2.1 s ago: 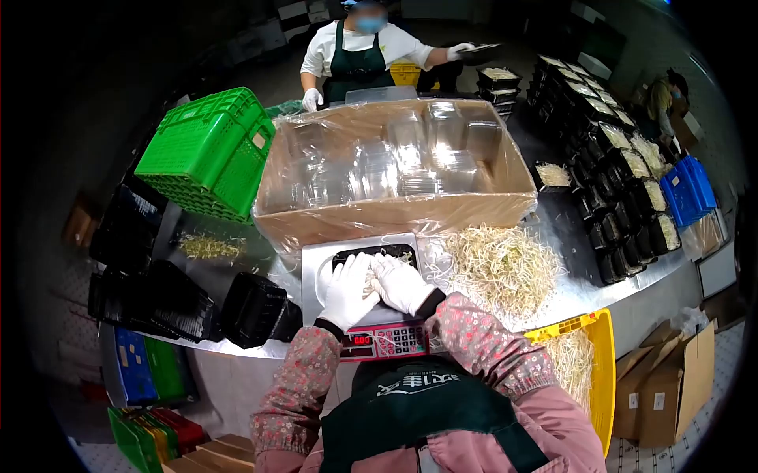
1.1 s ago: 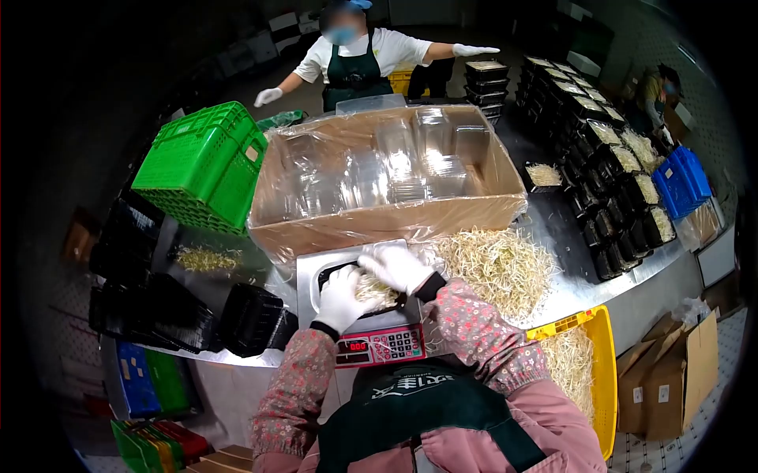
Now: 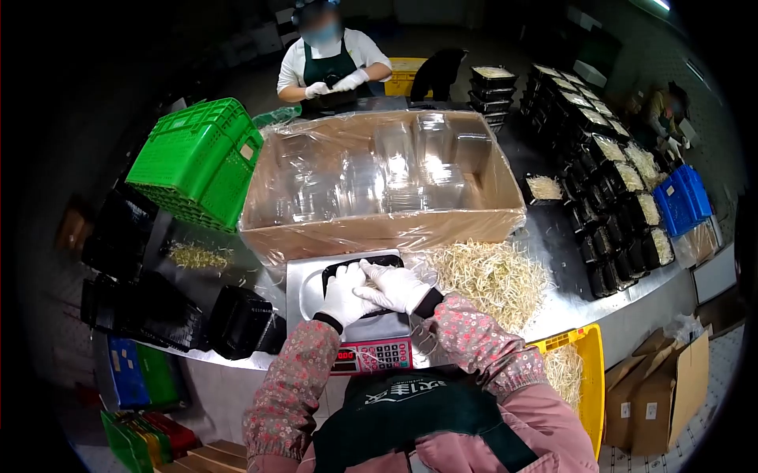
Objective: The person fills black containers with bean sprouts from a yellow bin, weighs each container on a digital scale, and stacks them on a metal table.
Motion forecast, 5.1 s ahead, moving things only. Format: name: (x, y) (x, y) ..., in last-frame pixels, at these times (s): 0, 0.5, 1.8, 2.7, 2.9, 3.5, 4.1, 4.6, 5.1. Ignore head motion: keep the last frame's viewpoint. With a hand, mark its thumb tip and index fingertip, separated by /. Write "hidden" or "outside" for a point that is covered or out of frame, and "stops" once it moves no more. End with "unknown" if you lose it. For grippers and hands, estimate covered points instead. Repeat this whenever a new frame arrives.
black tray filled with bean sprouts: (364, 285) (368, 287) (360, 291) (368, 293) (367, 293) (361, 287) (360, 284) (357, 286) (367, 300)
clear plastic lid: hidden (408, 194) (362, 280) (367, 291) (367, 291) (361, 286) (359, 283) (356, 283) (368, 299)
left hand: (380, 298)/(367, 270) (355, 294)/(338, 269) (320, 311)/(308, 275) (331, 281)/(333, 274) (330, 280)/(331, 273) (334, 311)/(327, 313) (330, 308)/(331, 314) (363, 307)/(379, 311) (360, 320)/(367, 332)
right hand: (357, 285)/(367, 258) (407, 193)/(410, 191) (407, 296)/(392, 271) (393, 262)/(393, 265) (392, 261)/(394, 264) (400, 293)/(406, 292) (400, 291)/(404, 288) (324, 277)/(329, 247) (378, 280)/(382, 277)

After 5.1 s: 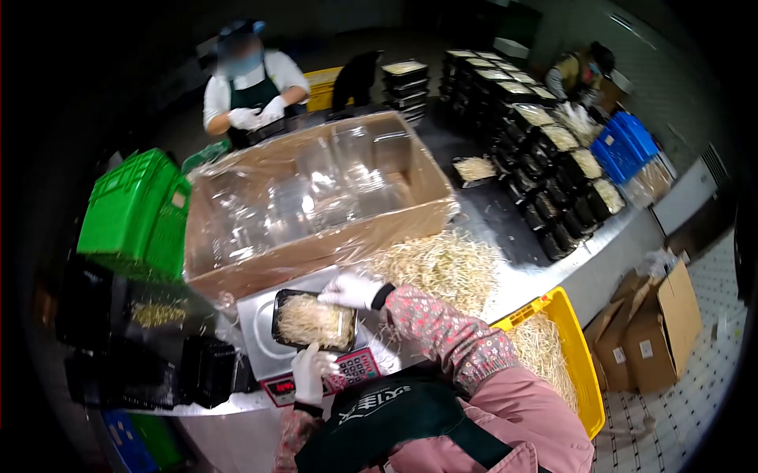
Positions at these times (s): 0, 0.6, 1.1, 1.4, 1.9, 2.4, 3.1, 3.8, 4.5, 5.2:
black tray filled with bean sprouts: (315, 322) (486, 179) (478, 158) stops
clear plastic lid: (315, 320) (487, 178) (478, 156) stops
empty black plastic tray: (206, 370) (206, 370) (206, 370) (206, 370) (204, 371) (207, 369) (264, 316) stops
loose heap of bean sprouts: (436, 271) (436, 271) (436, 271) (436, 271) (436, 271) (436, 271) (436, 271) (453, 264) (479, 258) (474, 264)
left hand: (314, 343)/(325, 353) (299, 323)/(307, 325) (275, 332)/(282, 332) (237, 352)/(236, 348) (201, 387)/(196, 386) (217, 378)/(214, 371) (280, 340)/(275, 330) (430, 252)/(406, 256) (436, 247)/(428, 224) (433, 247)/(426, 217)
right hand: (320, 301)/(325, 296) (504, 187)/(504, 184) (479, 163)/(490, 170) (485, 176)/(486, 182) (498, 212)/(504, 205) (493, 239)/(495, 231) (474, 275)/(491, 255) (452, 279)/(483, 266) (519, 247)/(523, 226) (504, 249)/(507, 229)

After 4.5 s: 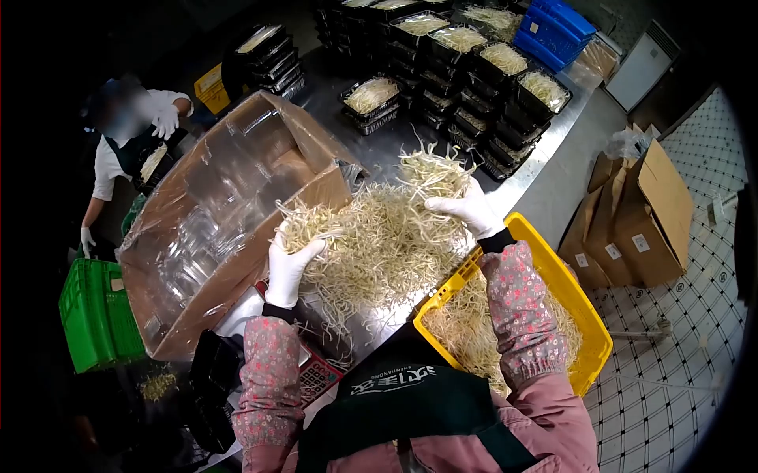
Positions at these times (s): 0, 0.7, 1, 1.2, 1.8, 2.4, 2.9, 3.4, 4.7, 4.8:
loose heap of bean sprouts: (377, 234) (362, 253) (366, 248) (365, 241) (364, 253) (365, 261) (372, 256) (359, 251) stops
left hand: (321, 241)/(306, 215) (307, 251)/(288, 217) (338, 280)/(326, 249) (355, 286)/(342, 259) (354, 263)/(349, 239) (372, 260)/(361, 236) (370, 282)/(367, 241) (330, 244)/(325, 217) (348, 305)/(342, 259) (340, 292)/(336, 263)
right hand: (426, 202)/(427, 170) (396, 220)/(390, 192) (396, 248)/(397, 219) (385, 271)/(383, 230) (363, 243)/(362, 224) (355, 239)/(365, 231) (392, 270)/(372, 229) (370, 227)/(356, 208) (382, 290)/(364, 251) (382, 271)/(370, 250)

